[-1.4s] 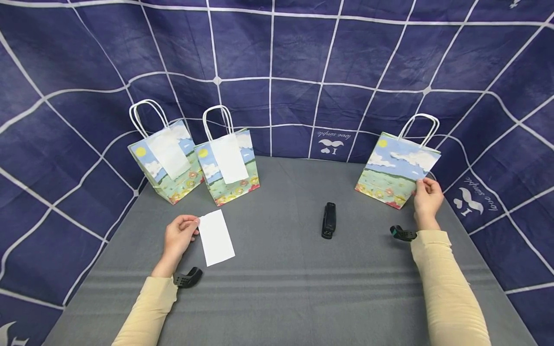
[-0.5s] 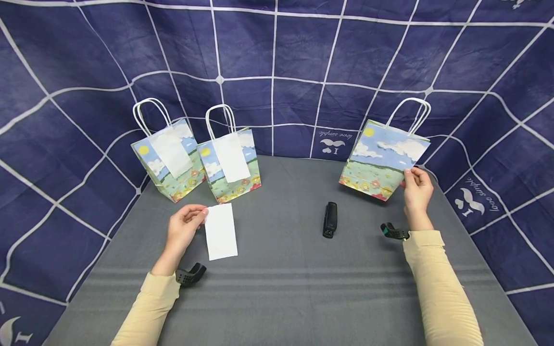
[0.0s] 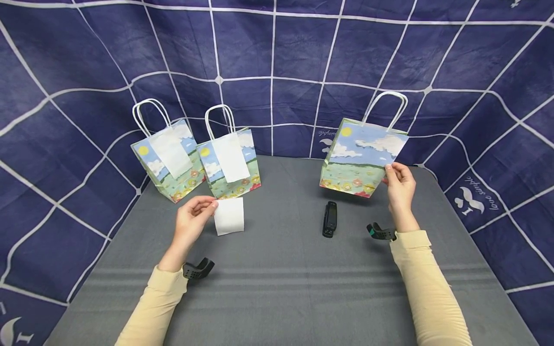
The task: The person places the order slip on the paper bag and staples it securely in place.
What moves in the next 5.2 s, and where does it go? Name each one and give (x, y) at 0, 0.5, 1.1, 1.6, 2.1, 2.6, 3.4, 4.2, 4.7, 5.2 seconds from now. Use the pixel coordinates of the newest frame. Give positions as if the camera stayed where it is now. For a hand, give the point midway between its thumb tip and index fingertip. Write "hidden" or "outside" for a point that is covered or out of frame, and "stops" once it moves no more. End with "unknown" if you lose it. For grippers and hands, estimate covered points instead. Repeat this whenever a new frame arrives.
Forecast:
landscape-print paper gift bag: (362, 159) (347, 160) (323, 169) (310, 175) (294, 182) (284, 193) (282, 208) (282, 218) stops
white paper order slip: (229, 215) (238, 212) (252, 211) (262, 207) (269, 200) (274, 200) (276, 209) (279, 217) stops
left hand: (209, 202) (218, 196) (232, 196) (242, 196) (250, 187) (255, 186) (259, 193) (264, 197) (259, 190) (258, 196)
right hand: (390, 164) (374, 165) (352, 172) (338, 178) (322, 185) (312, 191) (302, 200) (299, 200) (302, 200) (303, 196)

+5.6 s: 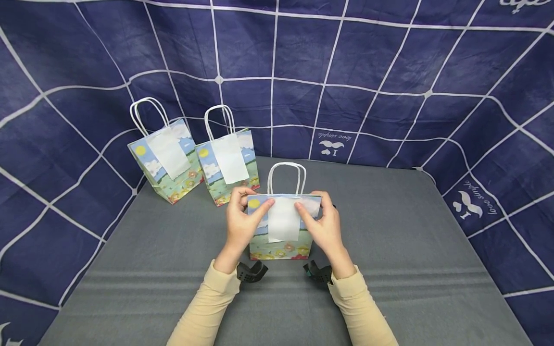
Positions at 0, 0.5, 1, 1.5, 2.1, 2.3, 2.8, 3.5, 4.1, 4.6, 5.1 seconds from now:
black stapler: (328, 225) (328, 225) (328, 225) (328, 225) (328, 225) (328, 225) (328, 220) (329, 220) (330, 215) (334, 204) (341, 189)
right hand: (301, 202) (298, 206) (298, 206) (325, 194) (334, 194) (332, 199) (332, 202) (326, 205) (328, 202) (333, 193) (338, 174)

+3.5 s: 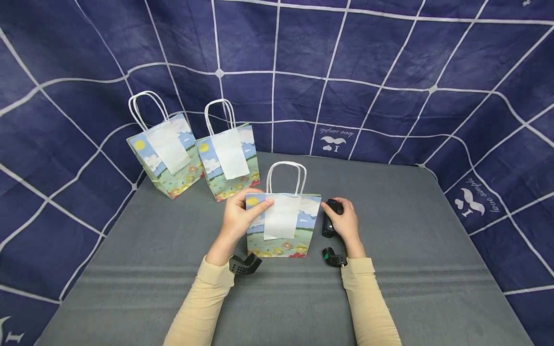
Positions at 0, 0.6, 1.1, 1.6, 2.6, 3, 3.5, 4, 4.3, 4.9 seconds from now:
black stapler: (331, 217) (331, 213) (336, 202) (344, 188) (326, 185) (308, 185) (292, 184) (287, 182) (286, 183) (284, 186)
right hand: (327, 202) (329, 199) (335, 190) (340, 172) (319, 165) (302, 163) (284, 167) (280, 167) (277, 168) (274, 172)

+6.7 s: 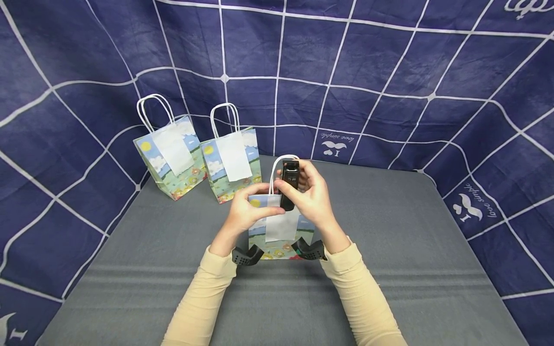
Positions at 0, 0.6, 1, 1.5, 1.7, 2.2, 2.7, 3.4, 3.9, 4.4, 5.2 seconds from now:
right hand: (278, 174) (278, 175) (278, 173) (292, 168) (292, 170) (286, 202) (287, 201) (286, 203) (287, 200) (286, 198) (290, 182)

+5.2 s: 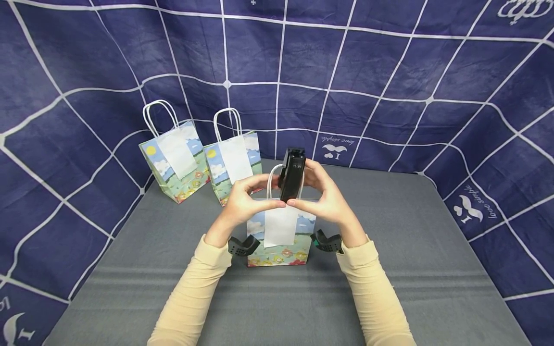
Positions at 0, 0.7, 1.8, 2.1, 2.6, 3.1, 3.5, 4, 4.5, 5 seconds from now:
landscape-print paper gift bag: (280, 232) (281, 232) (281, 214) (286, 202) (289, 187) (292, 181) stops
white paper order slip: (280, 223) (281, 223) (284, 206) (287, 192) (289, 178) (292, 171) stops
black stapler: (292, 175) (294, 172) (334, 169) (339, 182) (342, 203) (341, 223) (340, 231) stops
left hand: (277, 193) (262, 202) (255, 196) (257, 186) (261, 174) (266, 169) stops
right hand: (291, 183) (291, 182) (330, 176) (349, 183) (349, 206) (346, 224) (345, 232) stops

